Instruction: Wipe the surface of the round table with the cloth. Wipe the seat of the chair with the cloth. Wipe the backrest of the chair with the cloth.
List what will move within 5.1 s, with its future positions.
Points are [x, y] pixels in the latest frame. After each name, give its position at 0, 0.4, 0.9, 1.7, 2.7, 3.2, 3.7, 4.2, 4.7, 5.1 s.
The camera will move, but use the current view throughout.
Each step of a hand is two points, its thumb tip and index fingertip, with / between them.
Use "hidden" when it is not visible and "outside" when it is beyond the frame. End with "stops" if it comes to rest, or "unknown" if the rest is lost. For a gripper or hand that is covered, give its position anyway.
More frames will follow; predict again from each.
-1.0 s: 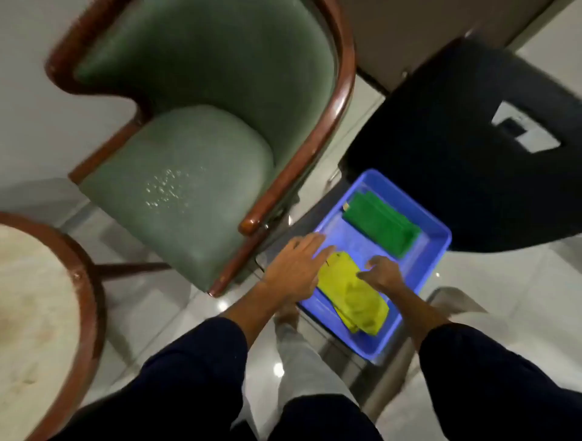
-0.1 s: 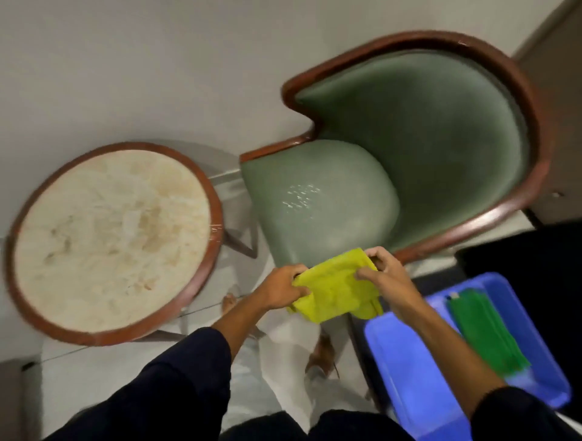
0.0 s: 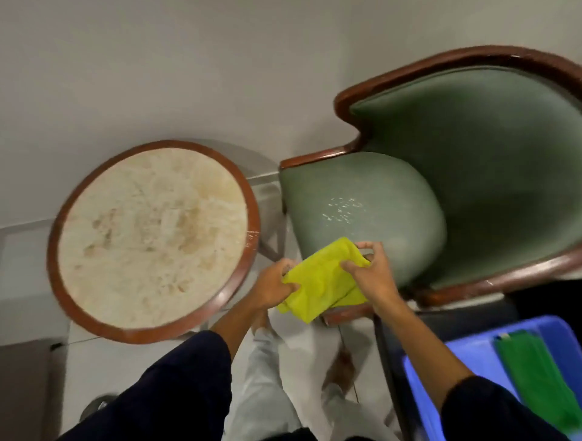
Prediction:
yellow cloth: [324, 279] [244, 252] [215, 194] [231, 241] [366, 182] [383, 193] [366, 225] [363, 241] [325, 242] [490, 242]
left hand: [298, 289]/[296, 274] [193, 225]/[189, 215] [172, 218]/[165, 206] [212, 226]/[205, 216] [311, 191]/[308, 177] [309, 192]/[309, 177] [321, 205]/[323, 188] [322, 201]/[324, 189] [326, 232]/[336, 214] [484, 235]/[483, 228]
right hand: [341, 267]/[351, 252] [226, 236]/[252, 226] [189, 209]/[199, 191] [232, 255]/[262, 248] [367, 180]/[380, 172] [360, 187]/[385, 186] [361, 222]/[372, 209] [342, 234]/[360, 229] [335, 241]/[346, 244] [546, 227]/outside

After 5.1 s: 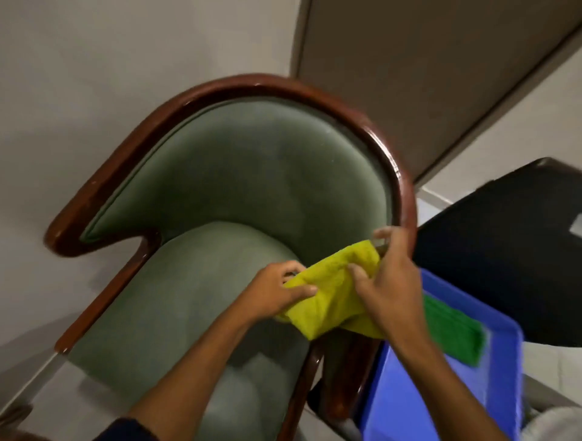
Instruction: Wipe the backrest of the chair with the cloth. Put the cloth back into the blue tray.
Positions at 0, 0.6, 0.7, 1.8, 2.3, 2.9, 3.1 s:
yellow cloth: [335, 293] [359, 160] [331, 131] [356, 173] [253, 124] [241, 280] [305, 313]
left hand: [325, 291]/[319, 282] [178, 181]/[155, 144] [150, 172]/[112, 132] [151, 179]/[118, 135] [155, 184]/[121, 138] [246, 300]/[226, 285] [320, 329]/[294, 316]
right hand: [362, 258]/[385, 229] [346, 145]/[380, 119] [320, 119]/[348, 94] [348, 193]/[350, 163] [243, 133]/[251, 112] [262, 258]/[255, 256] [340, 280]/[332, 283]

